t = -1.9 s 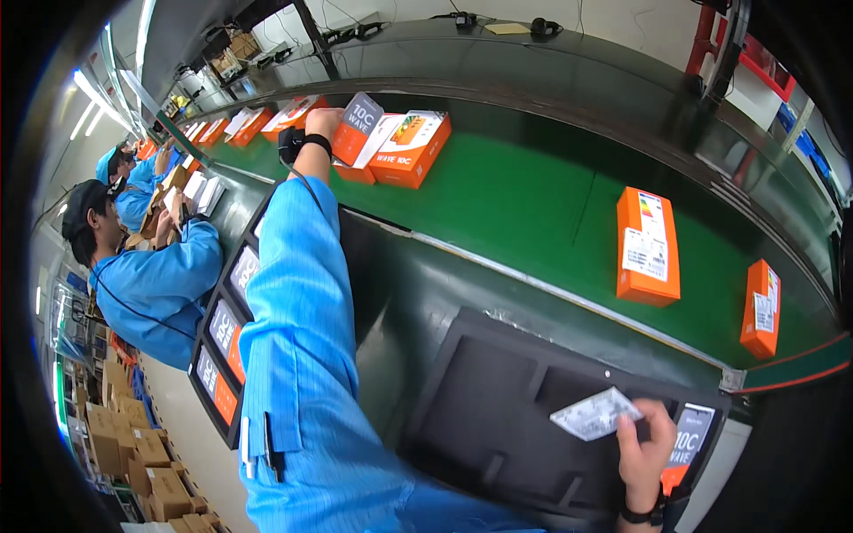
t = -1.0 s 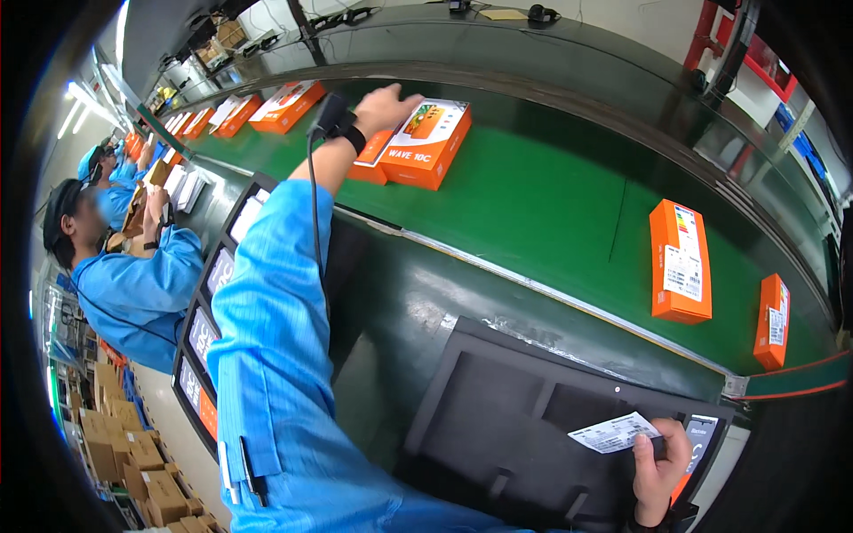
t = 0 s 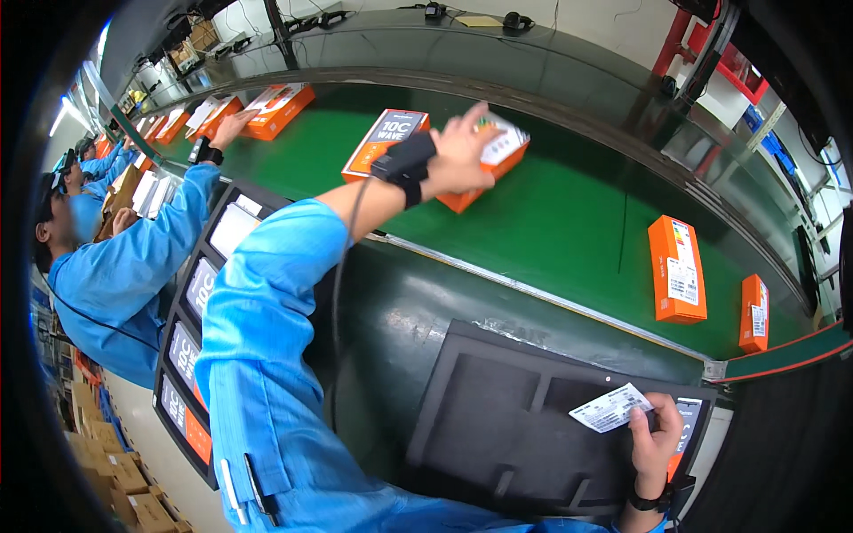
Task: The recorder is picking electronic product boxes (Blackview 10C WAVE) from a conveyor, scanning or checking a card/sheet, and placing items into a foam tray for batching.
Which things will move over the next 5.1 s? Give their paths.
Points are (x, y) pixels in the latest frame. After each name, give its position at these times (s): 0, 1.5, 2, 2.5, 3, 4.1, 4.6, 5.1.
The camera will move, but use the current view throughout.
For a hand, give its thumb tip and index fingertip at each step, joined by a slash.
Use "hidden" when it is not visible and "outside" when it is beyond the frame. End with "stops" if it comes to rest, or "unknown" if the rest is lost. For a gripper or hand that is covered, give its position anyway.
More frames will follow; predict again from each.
10C WAVE phone: (682, 433) (682, 433) (682, 433) (682, 433) (682, 433) (533, 339) (279, 265) (307, 369)
orange phone box lid: (482, 160) (408, 141) (506, 166) stops
white barcode label: (610, 408) (550, 384) (541, 367) (392, 144) (494, 176) stops
white barcode label: hidden hidden hidden hidden hidden (654, 393) (677, 374) (564, 357)
left hand: (483, 173)/(498, 129) (398, 131)/(396, 109) (536, 349)/(546, 333) (378, 139)/(365, 128) (613, 445)/(622, 413) (500, 359)/(529, 357) (230, 280)/(252, 259) (257, 387)/(274, 367)
right hand: (634, 409)/(640, 407) (574, 387)/(580, 378) (574, 373)/(577, 359) (575, 357)/(578, 339) (625, 517)/(632, 510) (659, 423)/(675, 380) (677, 379)/(680, 358) (581, 359)/(573, 342)

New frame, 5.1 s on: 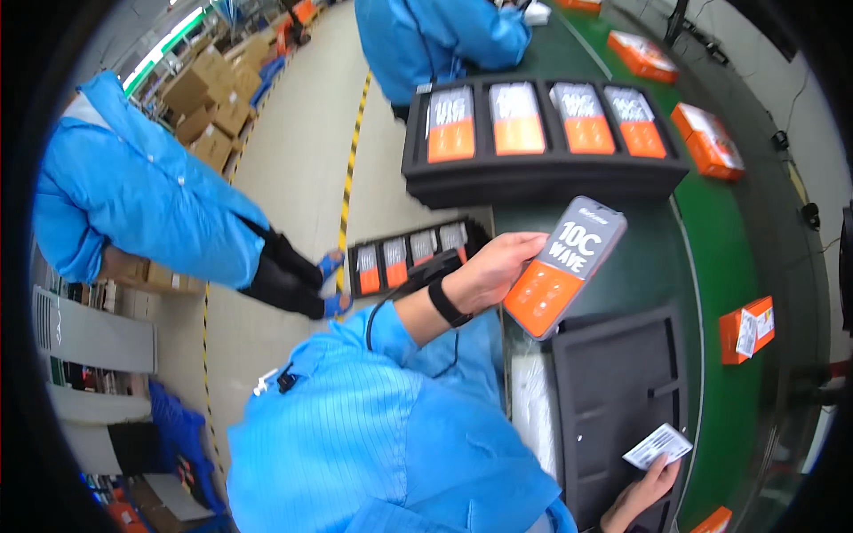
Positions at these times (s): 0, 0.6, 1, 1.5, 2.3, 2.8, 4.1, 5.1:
10C WAVE phone: (565, 268) (708, 153) (717, 121) (709, 121) (709, 147) (709, 146) hidden hidden
orange phone box lid: (710, 143) (710, 143) (710, 143) (710, 143) (710, 143) (733, 176) (719, 166) (728, 162)
orange phone box base: hidden hidden (706, 142) (706, 142) (706, 142) (706, 142) (699, 171) hidden
white barcode label: (657, 446) (647, 439) (650, 415) (643, 413) (660, 390) hidden (645, 351) (730, 263)
left hand: (552, 242)/(571, 247) (705, 119)/(712, 130) (713, 96)/(712, 95) (712, 104)/(710, 102) (725, 140)/(710, 142) (725, 209)/(732, 185) (714, 180)/(728, 164) (727, 147)/(728, 154)
right hand: (663, 457)/(668, 446) (644, 447)/(640, 448) (642, 434)/(641, 433) (636, 432)/(636, 430) (643, 404)/(640, 406) (637, 399)/(633, 400) (646, 364)/(643, 365) (673, 351)/(671, 349)

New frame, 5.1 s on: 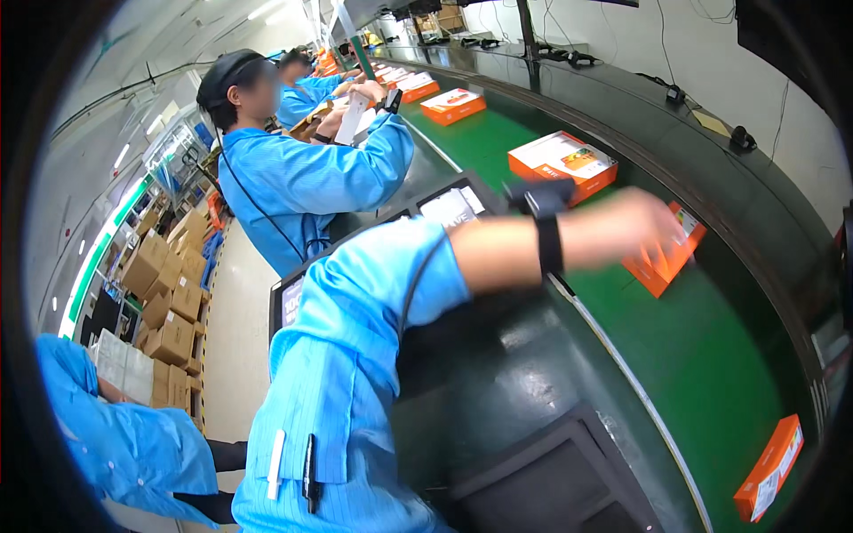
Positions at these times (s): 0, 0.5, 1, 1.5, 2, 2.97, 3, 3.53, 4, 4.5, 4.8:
10C WAVE phone: hidden hidden hidden hidden hidden (582, 447) (582, 447) (544, 379) (537, 320) (600, 150) (619, 167)
white barcode label: (662, 493) (706, 418) (632, 186) (738, 293) stops
white barcode label: hidden hidden hidden hidden hidden hidden hidden hidden (570, 357) (552, 340) (560, 341)
left hand: (661, 251)/(668, 255) (694, 371)/(695, 369) (646, 182)/(644, 186) (507, 412)/(542, 377) (475, 502)/(546, 411) (558, 482)/(581, 473) (557, 466)/(583, 455) (525, 346)/(538, 331) (520, 295)/(544, 301) (584, 130)/(586, 139) (603, 138)/(594, 147)
right hand: outside (655, 531)/(666, 520) (700, 510)/(705, 499) outside unknown

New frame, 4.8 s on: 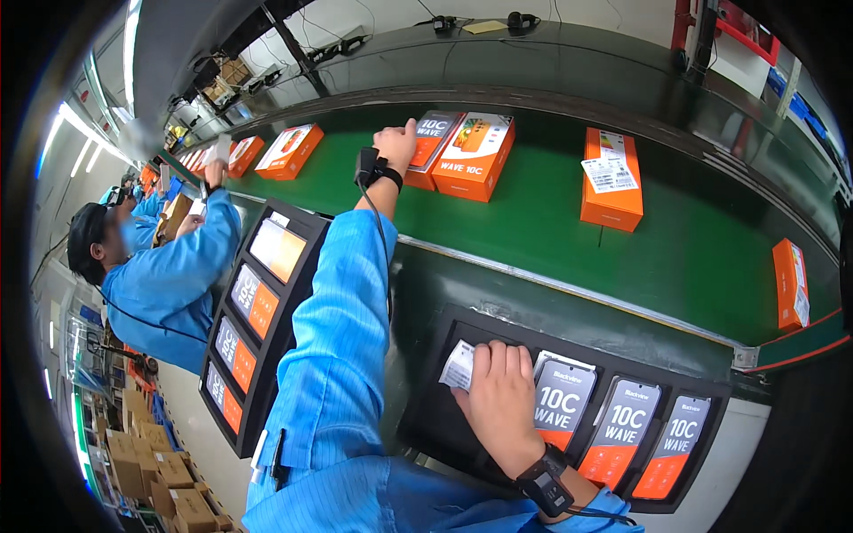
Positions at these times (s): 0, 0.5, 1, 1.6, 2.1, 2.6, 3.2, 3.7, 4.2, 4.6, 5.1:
orange phone box lid: (475, 156) (488, 150) (515, 143) (485, 141) (500, 144) (512, 156) (555, 226) stops
orange phone box base: (424, 163) (424, 163) (424, 163) (424, 163) (496, 185) hidden hidden hidden hidden hidden hidden
white barcode label: (458, 365) (450, 375) (439, 381) (452, 378) (453, 377) (451, 376) (538, 336) (580, 308) stops
left hand: (398, 121)/(396, 136) (527, 190)/(514, 152) (534, 167)/(521, 120) (477, 146)/(471, 118) (512, 150)/(499, 122) (531, 167)/(518, 138) (488, 207)/(498, 200) (483, 171)/(484, 181) (547, 449)/(529, 401) (568, 418)/(549, 357) (579, 430)/(552, 380)
right hand: (457, 392)/(474, 356) (456, 392)/(463, 356) (460, 388)/(466, 352) (454, 389)/(456, 356) (456, 386)/(457, 356) (456, 385)/(457, 356) (536, 315)/(530, 309) (626, 378)/(650, 344) (705, 349)/(703, 334) (668, 360)/(662, 350) (645, 354)/(638, 343)

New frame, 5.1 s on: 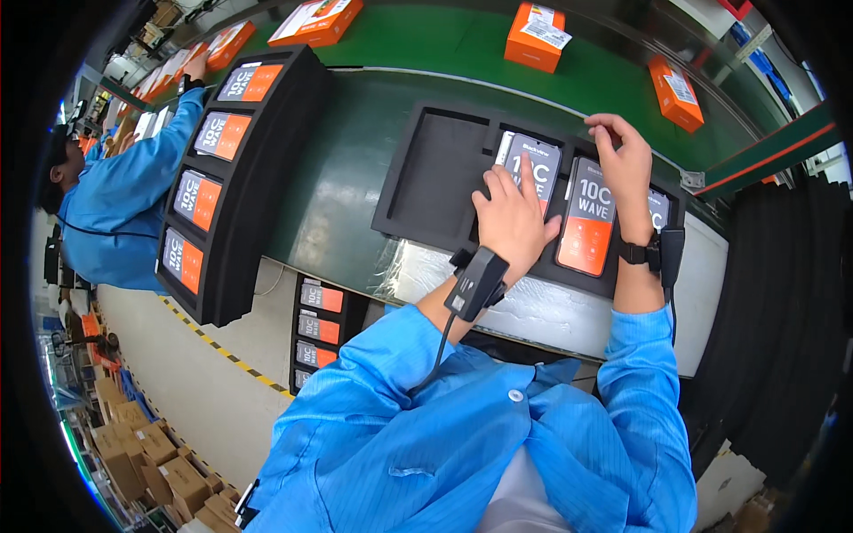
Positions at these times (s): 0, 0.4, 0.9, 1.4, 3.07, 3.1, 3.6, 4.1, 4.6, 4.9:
10C WAVE phone: (532, 180) (537, 156) (310, 6) (300, 4) hidden hidden hidden hidden hidden hidden
orange phone box lid: (323, 20) (323, 20) (323, 20) (323, 20) (349, 7) (353, 8) (353, 15) (376, 9) (441, 24) (482, 30)
orange phone box base: hidden hidden hidden (304, 36) (336, 39) (337, 39) hidden hidden hidden hidden
white barcode label: hidden hidden (521, 158) (499, 173) (487, 159) (488, 159) (484, 162) (485, 152) (535, 106) (503, 29)
left hand: (552, 218)/(522, 154) (545, 177)/(494, 116) (325, 1)/outside (315, 1)/outside (348, 20)/(336, 1) (350, 19)/(337, 0) (350, 21)/(340, 11) (351, 2)/(360, 1) (419, 26)/(418, 19) (419, 17)/(428, 17)
right hand: (601, 130)/(594, 123) (613, 122)/(604, 116) (524, 183)/(543, 151) (508, 192)/(518, 155) (497, 180)/(505, 140) (497, 180)/(505, 140) (495, 181)/(502, 140) (501, 159)/(501, 136) (557, 121)/(560, 98) (528, 28)/(524, 21)

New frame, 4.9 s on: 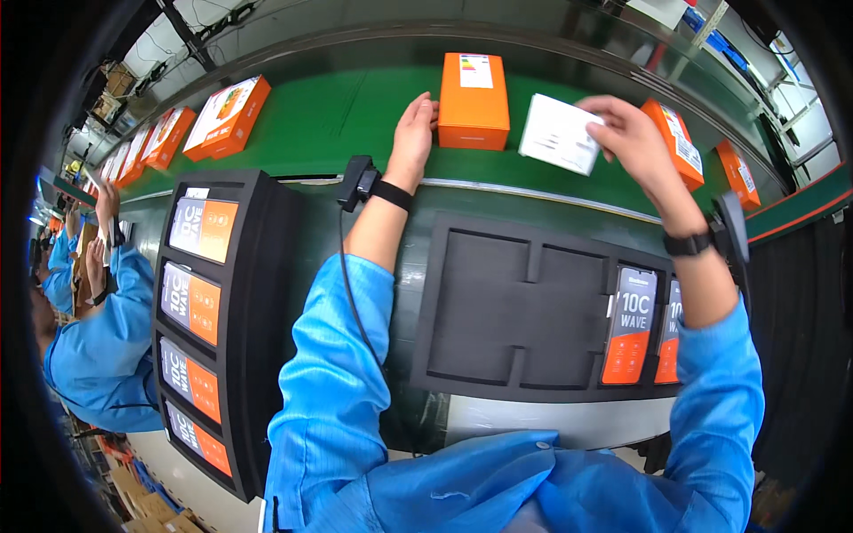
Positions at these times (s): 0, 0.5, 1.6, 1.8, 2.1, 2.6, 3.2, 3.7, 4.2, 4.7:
10C WAVE phone: (629, 325) (629, 325) (629, 325) (620, 298) (625, 316) (328, 204) (225, 107) (231, 125) (234, 126) (236, 130)
white barcode label: (561, 133) (530, 136) stops
white barcode label: hidden hidden hidden hidden (623, 295) (595, 287) (581, 309) (570, 314) (552, 314) (535, 313)
left hand: (427, 100)/(432, 94) (448, 120)/(442, 108) (624, 321)/(610, 267) (621, 327)/(597, 263) (635, 321)/(595, 258) (323, 191)/(338, 170) (234, 111)/(214, 108) (242, 127)/(218, 130) (247, 122)/(228, 132) (260, 98)/(239, 93)
right hand: (588, 129)/(578, 115) (602, 134)/(604, 107) (694, 219)/(693, 201) (705, 226)/(701, 210) (653, 278)/(649, 262) (601, 313)/(616, 267) (586, 317)/(597, 286) (573, 320)/(583, 287) (561, 320)/(566, 285) (543, 317)/(549, 283)

